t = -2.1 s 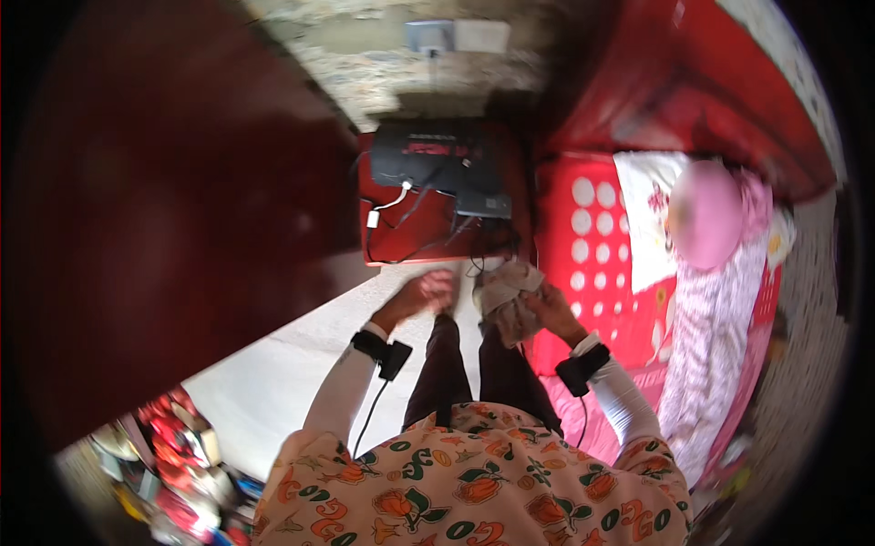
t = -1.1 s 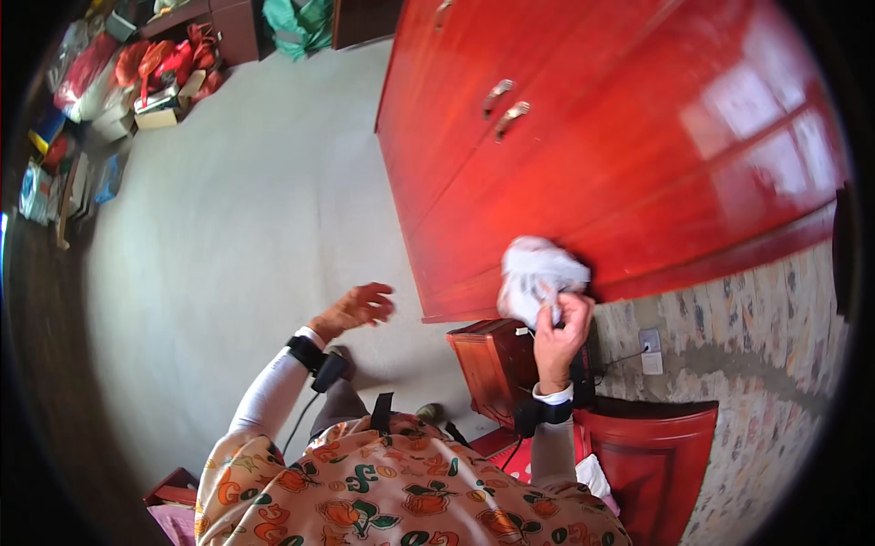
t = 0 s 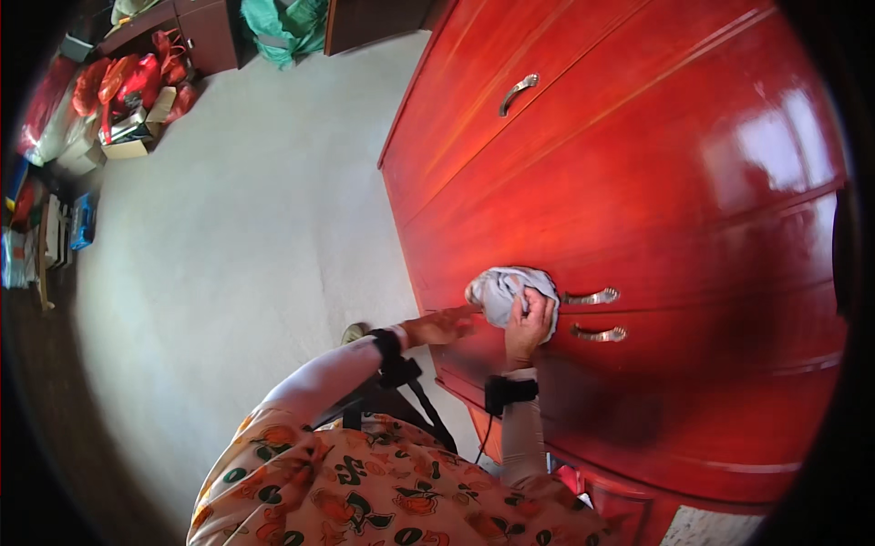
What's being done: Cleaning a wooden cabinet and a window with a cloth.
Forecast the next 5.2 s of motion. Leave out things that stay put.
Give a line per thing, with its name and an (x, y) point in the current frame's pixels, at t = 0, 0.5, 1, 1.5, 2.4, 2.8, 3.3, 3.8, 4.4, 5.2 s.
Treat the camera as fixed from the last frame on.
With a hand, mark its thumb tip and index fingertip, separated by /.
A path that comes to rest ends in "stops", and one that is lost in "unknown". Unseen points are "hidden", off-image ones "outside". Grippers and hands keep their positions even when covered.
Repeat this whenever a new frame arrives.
grey patterned cloth: (510, 296) (507, 235) (471, 96) (458, 57) (461, 16) outside hidden outside hidden hidden
left hand: (472, 327)/(482, 312) (492, 240)/(493, 240) (464, 98)/(460, 104) (445, 55)/(438, 64) outside outside outside outside outside outside
right hand: (522, 295)/(529, 289) (505, 240)/(512, 231) (472, 102)/(478, 96) (452, 49)/(453, 43) (452, 47)/(463, 45) outside unknown

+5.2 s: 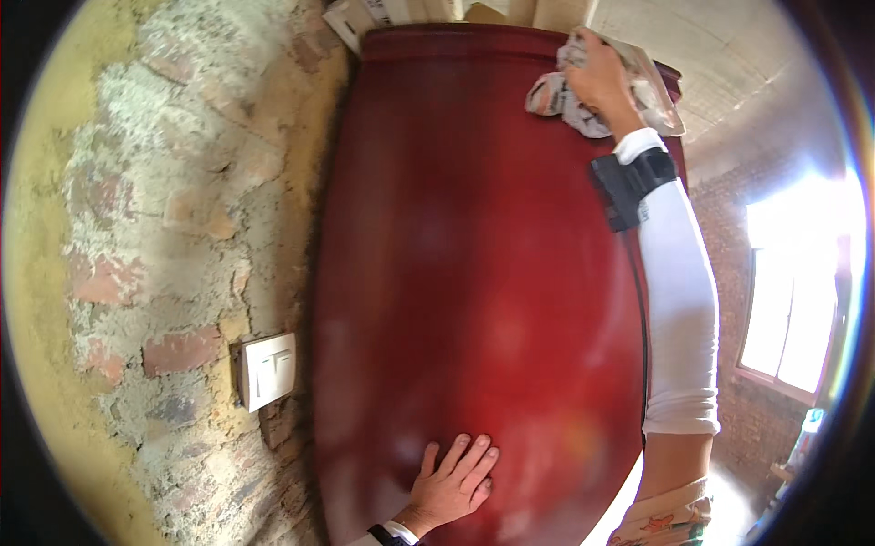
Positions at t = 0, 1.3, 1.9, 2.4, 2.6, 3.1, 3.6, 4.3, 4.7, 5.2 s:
grey patterned cloth: (596, 90) (549, 82) (376, 83) (415, 402) (481, 301) (349, 472) (495, 499) outside (475, 533) outside
left hand: (488, 479)/(494, 451) (495, 477)/(499, 443) (499, 482)/(503, 448) (477, 502)/(485, 477) (441, 537)/(444, 529) (342, 539)/(358, 531) (449, 519)/(415, 498) outside outside/(415, 541) outside
right hand: (567, 60)/(580, 32) (520, 73)/(501, 40) (371, 68)/(373, 36) (398, 416)/(353, 386) (453, 315)/(427, 275) (339, 491)/(317, 461) (490, 520)/(479, 489) outside (527, 538)/(519, 514) outside

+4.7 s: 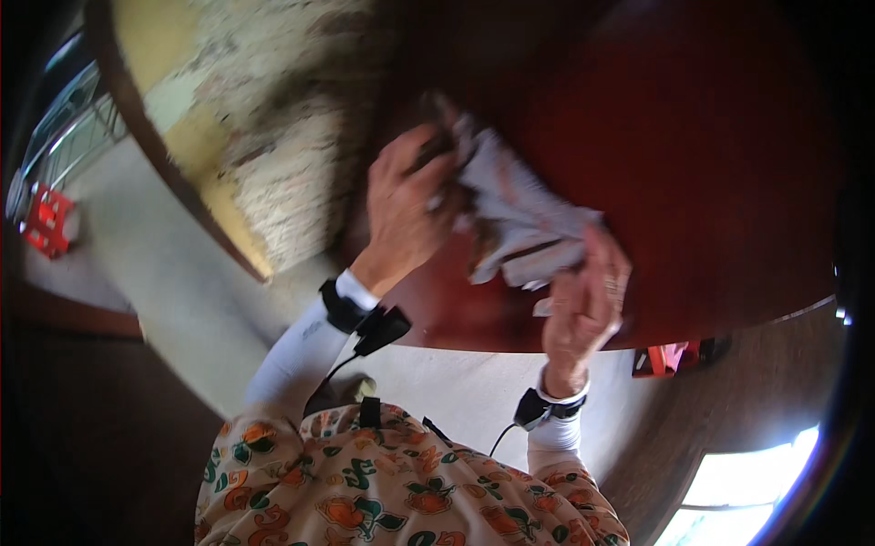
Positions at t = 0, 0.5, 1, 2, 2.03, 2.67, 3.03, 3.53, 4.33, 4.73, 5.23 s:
grey patterned cloth: (517, 207) (495, 290) (394, 292) (350, 225) (347, 229) (366, 313) (404, 346) (440, 301) (408, 252) (401, 260) (386, 264)
left hand: (460, 202)/(453, 163) (504, 335)/(503, 302) (418, 292)/(399, 287) (368, 239)/(349, 221) (364, 239)/(344, 222) (387, 308)/(382, 304) (408, 340)/(409, 339) (446, 303)/(441, 312) outside outside (433, 88)/(476, 32)
right hand: (551, 274)/(577, 235) (544, 375)/(534, 372) (526, 434)/(524, 434) (533, 462)/(531, 462) (533, 466)/(531, 466) (540, 467)/(538, 467) (519, 439)/(516, 440) (443, 330)/(416, 331) (419, 251)/(415, 234) (410, 255)/(410, 236) (395, 261)/(389, 244)

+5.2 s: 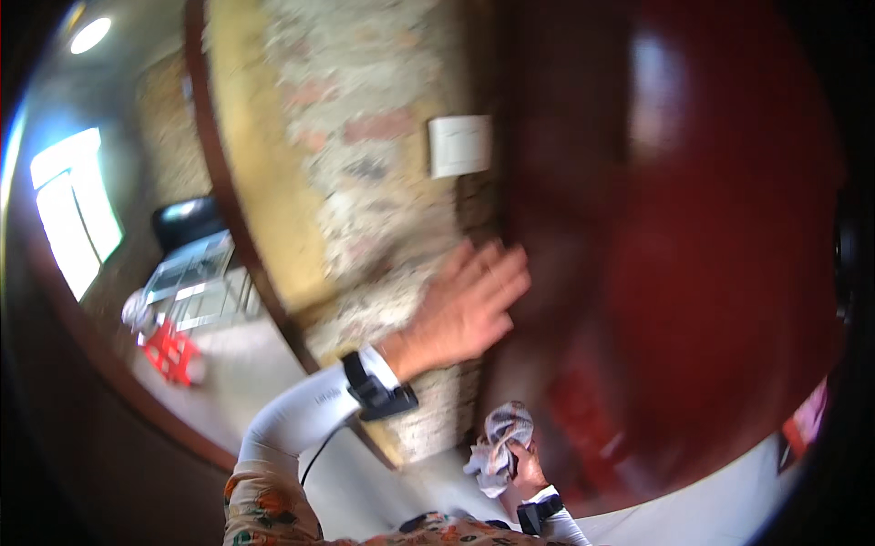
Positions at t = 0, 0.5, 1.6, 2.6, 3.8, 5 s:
grey patterned cloth: (500, 446) (351, 457) (197, 373) (187, 305) (135, 273) (157, 333)
left hand: (504, 323)/(522, 276) (365, 485)/(345, 447) (196, 367)/(189, 367) (171, 311)/(168, 311) (128, 274)/(125, 274) (133, 332)/(132, 335)
right hand: (508, 443)/(504, 431) (359, 464)/(352, 446) (237, 371)/(236, 363) (205, 290)/(208, 293) (146, 267)/(145, 267) (161, 327)/(160, 335)

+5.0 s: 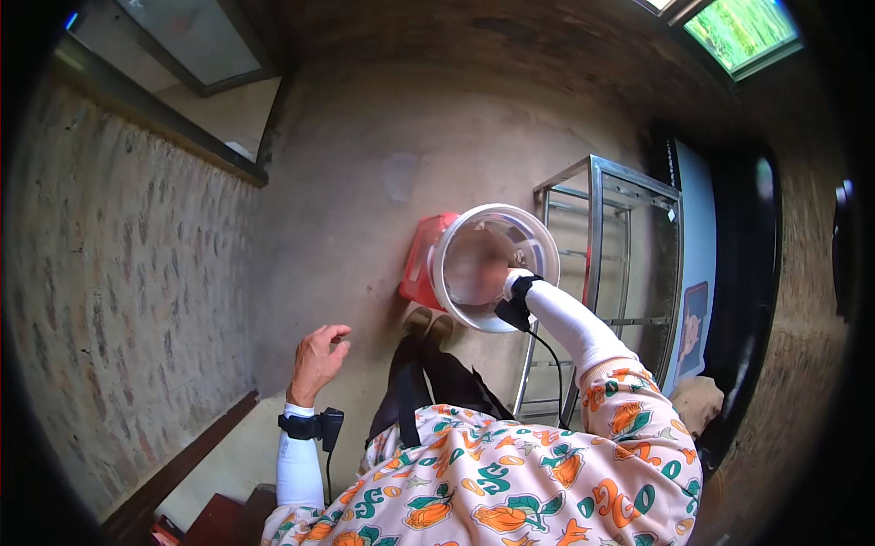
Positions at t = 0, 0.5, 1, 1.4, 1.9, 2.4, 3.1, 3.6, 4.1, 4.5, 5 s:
grey patterned cloth: (474, 270) (488, 275) (541, 267) (501, 270) (483, 287) (529, 283) (508, 247) (527, 249) (471, 271) (495, 260) (495, 260)
left hand: (346, 345)/(346, 330) (450, 301)/(454, 288) (533, 252)/(528, 251) (500, 248)/(502, 245) (461, 270)/(461, 268) (496, 298)/(526, 265) (506, 247)/(510, 223) (534, 251)/(545, 219) (467, 257)/(482, 245) (501, 236)/(526, 228) (474, 213)/(487, 205)
right hand: (475, 301)/(475, 274) (508, 280)/(505, 274) (555, 281)/(553, 275) (498, 292)/(509, 258) (486, 301)/(488, 300) (549, 297)/(545, 296) (504, 298)/(531, 277) (496, 275)/(530, 256) (465, 297)/(468, 295) (485, 352)/(479, 348) (488, 344)/(478, 329)

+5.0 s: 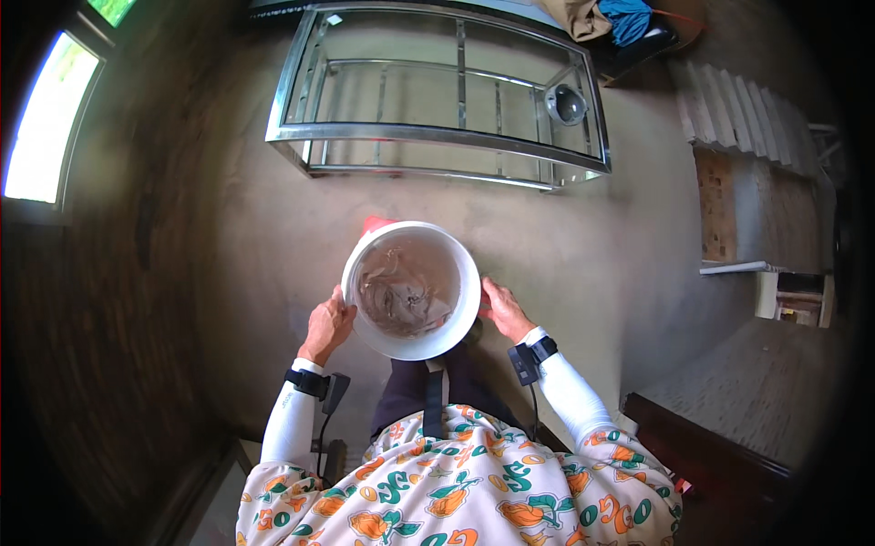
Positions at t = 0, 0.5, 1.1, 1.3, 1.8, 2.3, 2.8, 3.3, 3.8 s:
grey patterned cloth: (402, 295) (402, 295) (402, 295) (402, 295) (378, 272) (389, 293) (401, 309) (403, 297) (404, 286)
translucent white plastic bucket: (412, 289) (411, 293) (420, 291) (419, 296) (387, 284) (414, 285) (416, 287) (408, 283) (408, 285)
left hand: (353, 309)/(341, 289) (337, 278)/(358, 283) (345, 294)/(344, 306) (355, 271)/(353, 285) (311, 301)/(313, 297) (356, 321)/(341, 309) (363, 320)/(347, 306) (367, 321)/(340, 272) (403, 309)/(394, 261)
right hand: (488, 279)/(471, 283) (457, 309)/(444, 312) (492, 271)/(482, 266) (390, 287)/(382, 286) (374, 306)/(370, 286) (396, 317)/(386, 272) (413, 331)/(414, 321) (406, 320)/(404, 310) (424, 320)/(417, 299)

